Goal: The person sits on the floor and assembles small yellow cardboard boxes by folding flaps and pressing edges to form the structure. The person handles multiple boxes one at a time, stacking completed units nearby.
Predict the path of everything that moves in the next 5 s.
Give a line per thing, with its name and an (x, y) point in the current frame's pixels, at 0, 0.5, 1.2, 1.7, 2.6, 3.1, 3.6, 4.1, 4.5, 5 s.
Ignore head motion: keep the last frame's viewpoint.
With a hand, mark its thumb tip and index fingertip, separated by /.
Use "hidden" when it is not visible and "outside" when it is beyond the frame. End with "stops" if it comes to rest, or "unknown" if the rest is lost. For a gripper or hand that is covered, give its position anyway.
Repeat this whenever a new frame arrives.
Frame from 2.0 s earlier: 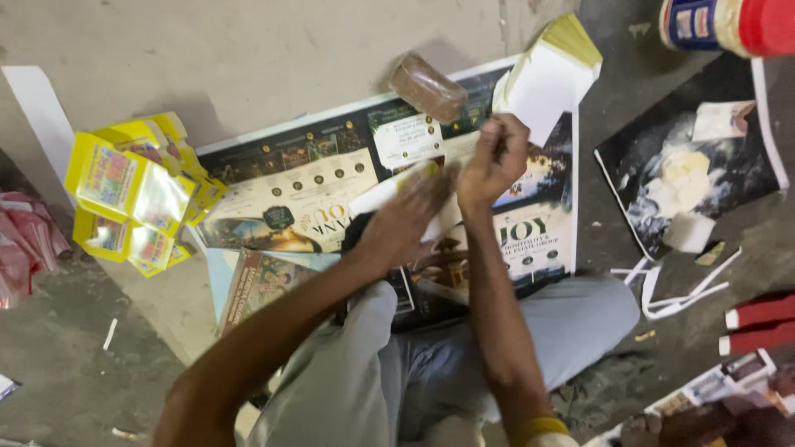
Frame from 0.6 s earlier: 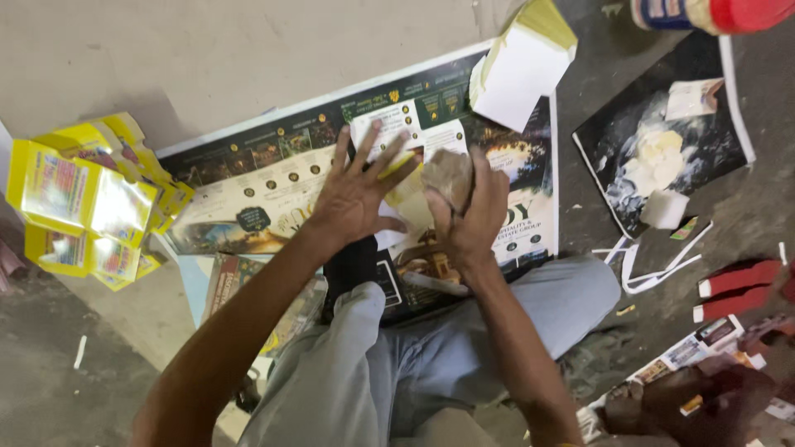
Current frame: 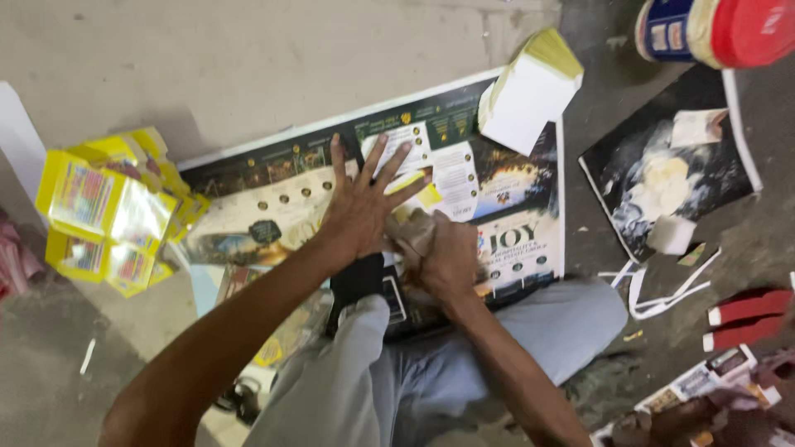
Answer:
brown tape-wrapped block: (415, 232) (444, 205) (382, 171) (390, 114) stops
small bundle of yellow and white flat cartons: (410, 202) (405, 213) (390, 226) (401, 195) (383, 208) (378, 204) (413, 225) (395, 230) (410, 207) (407, 207)
left hand: (409, 244)/(435, 173) (397, 262)/(395, 199) (394, 263)/(366, 220) (386, 238)/(355, 189) (388, 215)/(381, 194) (369, 209)/(385, 181) (386, 212)/(396, 200) (382, 216)/(388, 211) (407, 203)/(406, 177) (389, 205)/(391, 173)
right hand: (406, 239)/(438, 206) (429, 211)/(458, 176) (364, 187)/(355, 156) (393, 218)/(426, 180) (394, 229)/(428, 192) (400, 203)/(397, 167) (400, 208)/(404, 199) (410, 241)/(426, 208) (406, 220)/(420, 211) (422, 226)/(426, 217)

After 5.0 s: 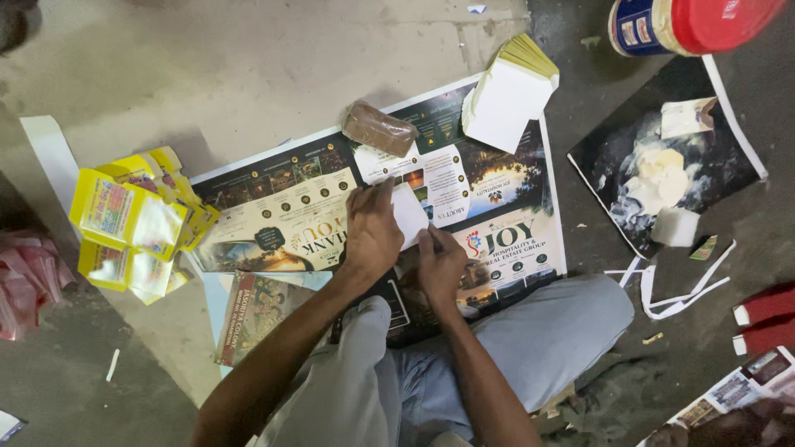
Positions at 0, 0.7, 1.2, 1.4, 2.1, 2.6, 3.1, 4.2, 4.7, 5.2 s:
small bundle of yellow and white flat cartons: (406, 214) (408, 215) (389, 216) (391, 220) (367, 233) (380, 219) (387, 225) (406, 211) (416, 211) (409, 217)
left hand: (388, 212)/(388, 182) (412, 244)/(400, 209) (388, 247)/(381, 229) (392, 250)/(383, 234) (369, 277)/(387, 262) (408, 257)/(419, 233) (429, 263)/(425, 245) (380, 202)/(390, 182) (411, 240)/(398, 198) (409, 214)/(404, 191)
right hand: (422, 232)/(427, 224) (416, 214)/(425, 204) (401, 235)/(409, 234) (408, 228)/(416, 228) (393, 258)/(376, 226) (403, 211)/(407, 205) (413, 204)/(419, 203) (414, 236)/(430, 220) (419, 219)/(430, 205) (411, 228)/(424, 213)

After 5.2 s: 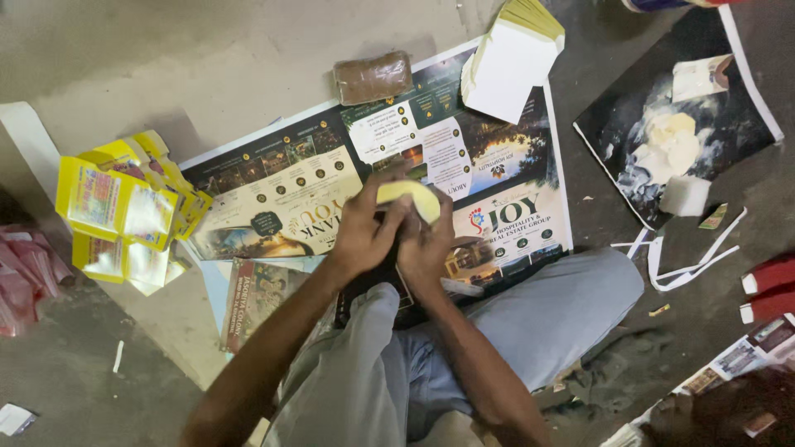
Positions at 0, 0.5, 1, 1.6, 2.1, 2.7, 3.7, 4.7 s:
small bundle of yellow and white flat cartons: (409, 197) (391, 224) (390, 211) (385, 197) (414, 176) (420, 175) (423, 173) (386, 187)
left hand: (409, 194)/(403, 170) (379, 212)/(383, 204) (371, 201)/(376, 196) (374, 181)/(377, 174) (395, 185)/(380, 166) (401, 174)/(398, 141) (429, 206)/(418, 164) (365, 209)/(371, 188)
right hand: (411, 209)/(424, 193) (387, 211)/(395, 193) (376, 211)/(387, 189) (400, 194)/(395, 177) (419, 183)/(426, 159) (434, 202)/(440, 194) (438, 169)/(445, 162) (393, 214)/(394, 204)

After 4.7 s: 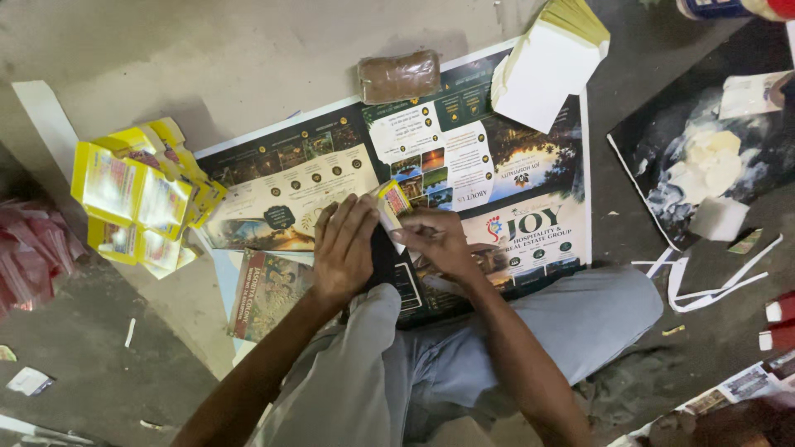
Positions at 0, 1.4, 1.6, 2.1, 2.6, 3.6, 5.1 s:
small bundle of yellow and white flat cartons: (390, 210) (396, 191) (396, 192) (411, 187) (409, 186) (403, 189) (412, 193)
left hand: (367, 232)/(374, 213) (436, 234)/(430, 214) (424, 229)/(436, 207) (427, 232)/(445, 198) (428, 226)/(449, 198) (420, 230)/(433, 180) (431, 233)/(421, 185)
right hand: (396, 237)/(398, 226) (419, 181)/(419, 179) (418, 173)/(429, 168) (447, 90)/(443, 143) (605, 195)/(551, 225) (491, 134)/(482, 120) (426, 207)/(444, 206)

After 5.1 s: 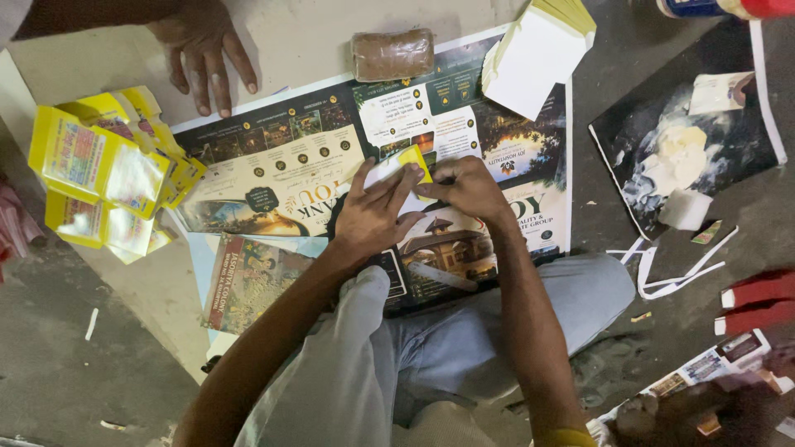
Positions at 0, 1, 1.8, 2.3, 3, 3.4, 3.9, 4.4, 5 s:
brown tape-wrapped block: (393, 56) (393, 56) (393, 56) (393, 56) (393, 56) (411, 81) (402, 166) (461, 152) (423, 190)
small bundle of yellow and white flat cartons: (402, 176) (402, 177) (394, 185) (389, 174) (374, 191) (394, 180) (377, 193) (409, 183) (402, 179)
left hand: (421, 217)/(413, 167) (422, 217)/(410, 171) (403, 210)/(364, 154) (417, 216)/(431, 168) (418, 230)/(427, 212) (425, 230)/(441, 194) (426, 233)/(427, 216) (417, 224)/(421, 153) (404, 226)/(418, 152)
right hand: (417, 191)/(434, 190) (414, 190)/(426, 187) (410, 191)/(423, 196) (430, 182)/(441, 182) (321, 115)/(336, 33) (366, 91)/(370, 25) (371, 172)/(370, 151) (440, 147)/(469, 121) (413, 191)/(449, 161)

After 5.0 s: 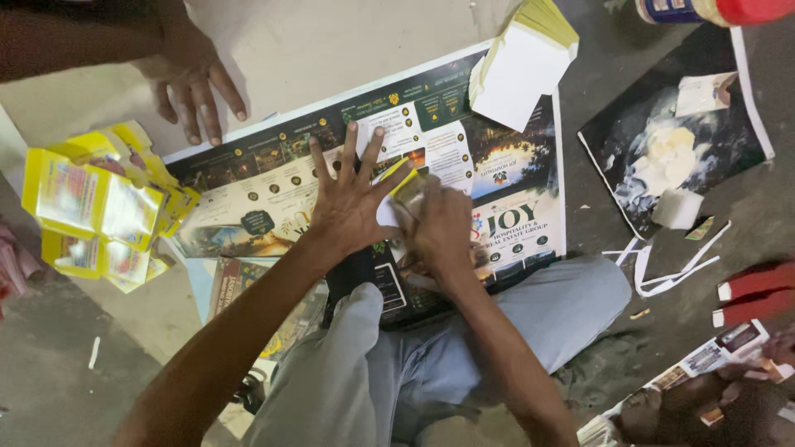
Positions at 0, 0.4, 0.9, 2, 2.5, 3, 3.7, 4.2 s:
brown tape-wrapped block: (417, 201) (433, 196) (392, 128) (396, 111) (425, 188) (413, 193) (436, 193) (395, 97)
small bundle of yellow and white flat cartons: (396, 192) (399, 206) (380, 198) (397, 209) (392, 200) (387, 200) (381, 195) (405, 198)
left hand: (401, 237)/(411, 165) (415, 237)/(419, 173) (418, 239)/(431, 211) (402, 242)/(401, 168) (400, 243)/(403, 162) (392, 244)/(406, 163) (423, 239)/(428, 216) (409, 237)/(406, 179)
right hand: (407, 204)/(442, 173) (411, 204)/(443, 169) (373, 142)/(359, 117) (362, 124)/(381, 68) (397, 197)/(437, 165) (403, 199)/(430, 166) (397, 201)/(415, 182) (412, 148)/(404, 168)

